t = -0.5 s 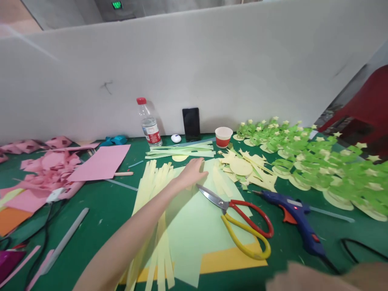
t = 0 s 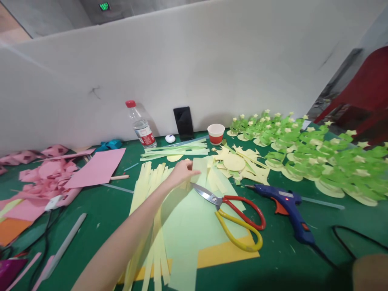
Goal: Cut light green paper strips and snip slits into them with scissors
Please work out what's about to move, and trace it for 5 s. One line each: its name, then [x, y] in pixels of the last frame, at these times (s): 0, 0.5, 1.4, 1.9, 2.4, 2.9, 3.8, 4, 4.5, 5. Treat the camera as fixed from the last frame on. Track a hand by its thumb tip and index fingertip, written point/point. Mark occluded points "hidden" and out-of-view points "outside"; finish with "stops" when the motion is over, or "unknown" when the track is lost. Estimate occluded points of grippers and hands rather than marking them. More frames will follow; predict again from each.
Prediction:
wide light green paper strip: [190, 217] [151, 151] [207, 210] [206, 200] [208, 208] [211, 220] [211, 223] [210, 223] [210, 210] [212, 225]
left hand: [198, 166]/[196, 162] [134, 129]/[142, 128] [206, 170]/[237, 210] [235, 189]/[234, 196] [226, 191]/[230, 194] [223, 191]/[222, 204] [225, 192]/[221, 204] [225, 193]/[219, 205] [222, 182]/[222, 195] [234, 205]/[224, 220]

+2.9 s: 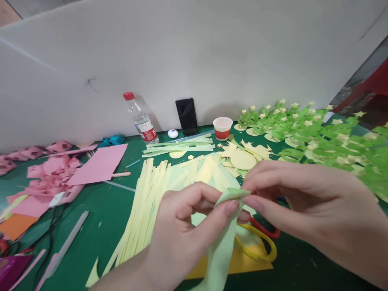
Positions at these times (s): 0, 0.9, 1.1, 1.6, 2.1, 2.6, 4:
wide light green paper strip: [222, 242] [221, 245] [221, 245] [222, 231] [222, 247] [226, 259] [219, 247]
left hand: [237, 204]/[236, 224] [240, 206]/[234, 222] [240, 206]/[232, 222] [235, 190]/[234, 207] [248, 218]/[236, 236] [260, 241]/[244, 256] [240, 219]/[218, 245]
right hand: [234, 199]/[247, 214] [237, 195]/[251, 212] [234, 197]/[245, 211] [238, 180]/[253, 194] [229, 208]/[254, 221] [258, 203]/[300, 217] [237, 216]/[232, 227]

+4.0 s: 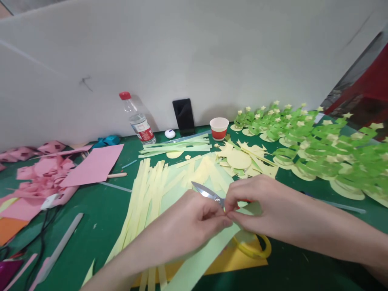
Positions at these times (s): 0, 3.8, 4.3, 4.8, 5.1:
wide light green paper strip: [215, 245] [266, 213] [252, 183] [269, 207] [269, 206]
left hand: [235, 216]/[214, 242] [223, 199]/[230, 207] [182, 166]/[182, 172] [232, 198]/[240, 201] [227, 196]/[232, 200]
right hand: [232, 213]/[228, 224] [235, 201]/[245, 221] unknown

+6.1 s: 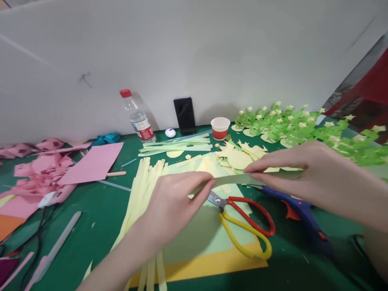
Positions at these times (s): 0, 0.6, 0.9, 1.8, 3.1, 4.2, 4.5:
wide light green paper strip: [239, 179] [260, 191] [228, 177] [212, 203] [225, 190] [191, 158] [222, 175]
left hand: [214, 181]/[214, 183] [220, 198]/[222, 208] [190, 179]/[189, 191] [196, 192]/[202, 202] [176, 193]/[176, 173] [168, 170]/[165, 183] [216, 176]/[212, 194]
right hand: [250, 172]/[247, 183] [241, 187]/[240, 204] [259, 171]/[264, 186] [220, 194]/[212, 198] [254, 193]/[259, 205] [260, 169]/[263, 173] [218, 180]/[208, 166]

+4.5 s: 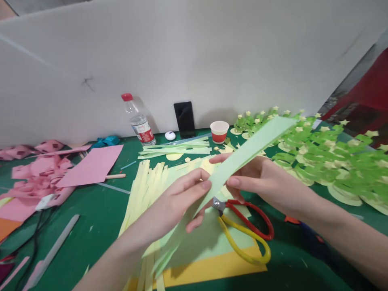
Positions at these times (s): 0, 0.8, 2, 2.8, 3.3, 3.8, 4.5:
wide light green paper strip: [221, 178] [223, 188] [220, 149] [230, 192] [231, 180] [240, 182] [245, 177]
left hand: [215, 179]/[211, 197] [218, 185]/[220, 210] [121, 150]/[140, 133] [227, 196]/[229, 194] [210, 185]/[213, 191] [209, 186]/[213, 193] [174, 152]/[177, 154]
right hand: [218, 183]/[207, 170] [223, 185]/[219, 187] [266, 126]/[271, 139] [238, 188]/[240, 190] [286, 161]/[288, 172] unknown

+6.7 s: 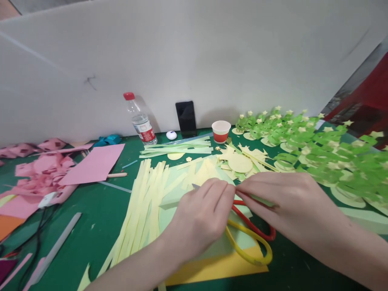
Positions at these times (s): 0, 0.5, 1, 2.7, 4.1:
wide light green paper strip: [258, 199] [259, 179] [243, 188] hidden [227, 166]
left hand: [227, 194]/[230, 193] [193, 162]/[197, 164] [212, 184]/[216, 181] unknown
right hand: [243, 188]/[245, 206] [257, 173]/[253, 189] [243, 183]/[242, 201] [272, 135]/[264, 138] [301, 122]/[301, 129]

